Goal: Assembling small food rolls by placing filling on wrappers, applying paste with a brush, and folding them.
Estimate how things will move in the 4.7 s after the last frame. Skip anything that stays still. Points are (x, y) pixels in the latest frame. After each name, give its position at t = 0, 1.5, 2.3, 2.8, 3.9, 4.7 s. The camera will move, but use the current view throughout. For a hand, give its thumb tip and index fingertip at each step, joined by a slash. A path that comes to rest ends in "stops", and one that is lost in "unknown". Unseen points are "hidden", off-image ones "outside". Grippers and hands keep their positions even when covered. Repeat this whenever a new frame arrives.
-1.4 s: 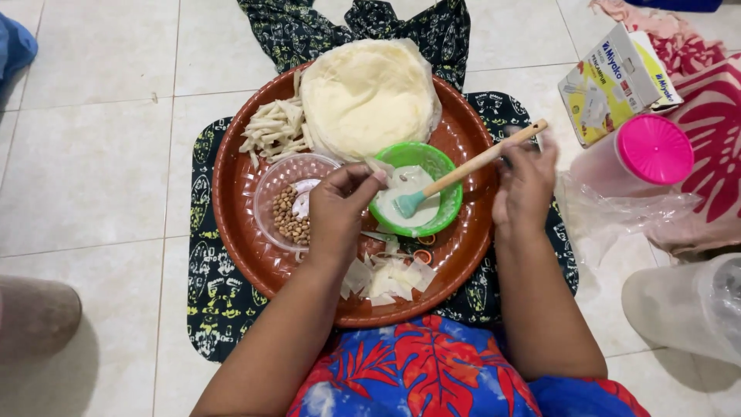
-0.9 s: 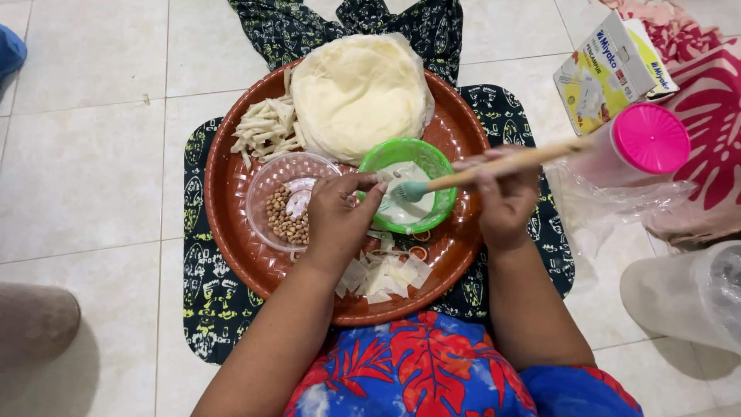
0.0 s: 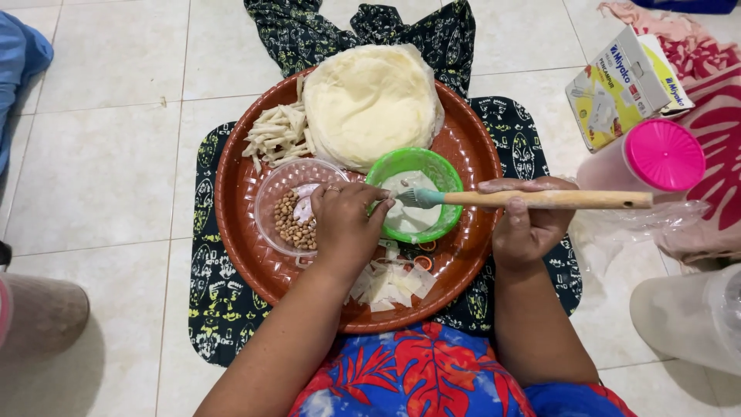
wooden-handled brush with teal silicone head: (523, 199) (495, 183) (469, 163) stops
left hand: (389, 204)/(388, 196) (387, 199)/(383, 194) (394, 201)/(389, 197) (393, 205)/(387, 199) (398, 213)/(386, 202) (404, 219)/(391, 207)
right hand: (518, 197)/(540, 193) (487, 182)/(495, 171) (492, 157)/(542, 144) (408, 192)/(402, 184) (397, 208)/(397, 204) (395, 217)/(400, 210)

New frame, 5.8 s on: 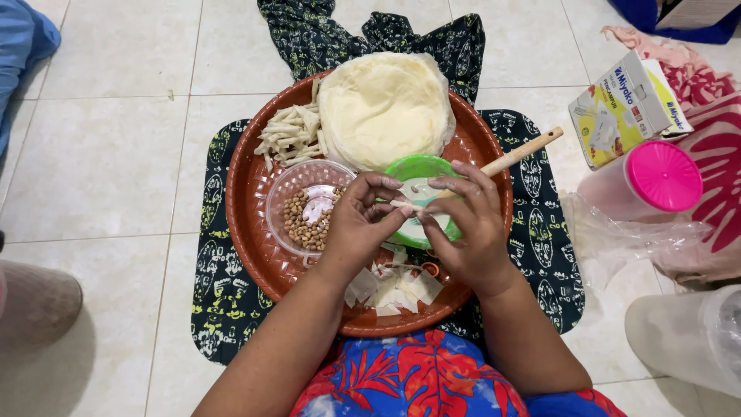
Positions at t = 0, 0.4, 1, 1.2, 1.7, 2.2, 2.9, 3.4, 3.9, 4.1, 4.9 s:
small wrapper folded into a thin roll: (406, 206) (403, 207) (411, 207) (411, 209) (305, 104) hidden hidden hidden hidden hidden hidden
green plastic bowl of paste: (426, 200) (426, 200) (426, 200) (426, 200) (426, 200) (426, 200) (426, 200) (426, 200) (446, 194) stops
left hand: (407, 210)/(395, 187) (410, 211)/(396, 187) (410, 211)/(396, 187) (414, 214)/(400, 193) (288, 115)/(297, 107) (306, 163)/(284, 141) (357, 223)/(355, 200) (363, 227)/(361, 205) (361, 228)/(362, 210) (359, 229)/(360, 210) (377, 238)/(381, 215)
right hand: (419, 212)/(425, 210) (415, 209)/(418, 209) (418, 216)/(426, 222) (427, 211)/(439, 218) (452, 196)/(460, 189) (412, 249)/(409, 237) (432, 298)/(425, 281) (428, 279)/(410, 263) (423, 259)/(404, 237) (423, 260)/(405, 240) (414, 229)/(410, 207)

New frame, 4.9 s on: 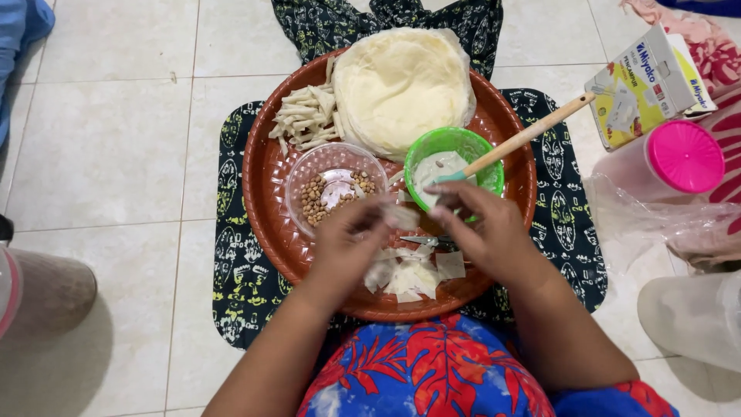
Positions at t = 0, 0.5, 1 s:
small flat square wrapper piece: (401, 217) (291, 178) (307, 181)
left hand: (393, 223)/(397, 199) (296, 188)/(277, 158) (302, 186)/(293, 177)
right hand: (431, 213)/(427, 191) (363, 182)/(348, 188) (354, 187)/(351, 190)

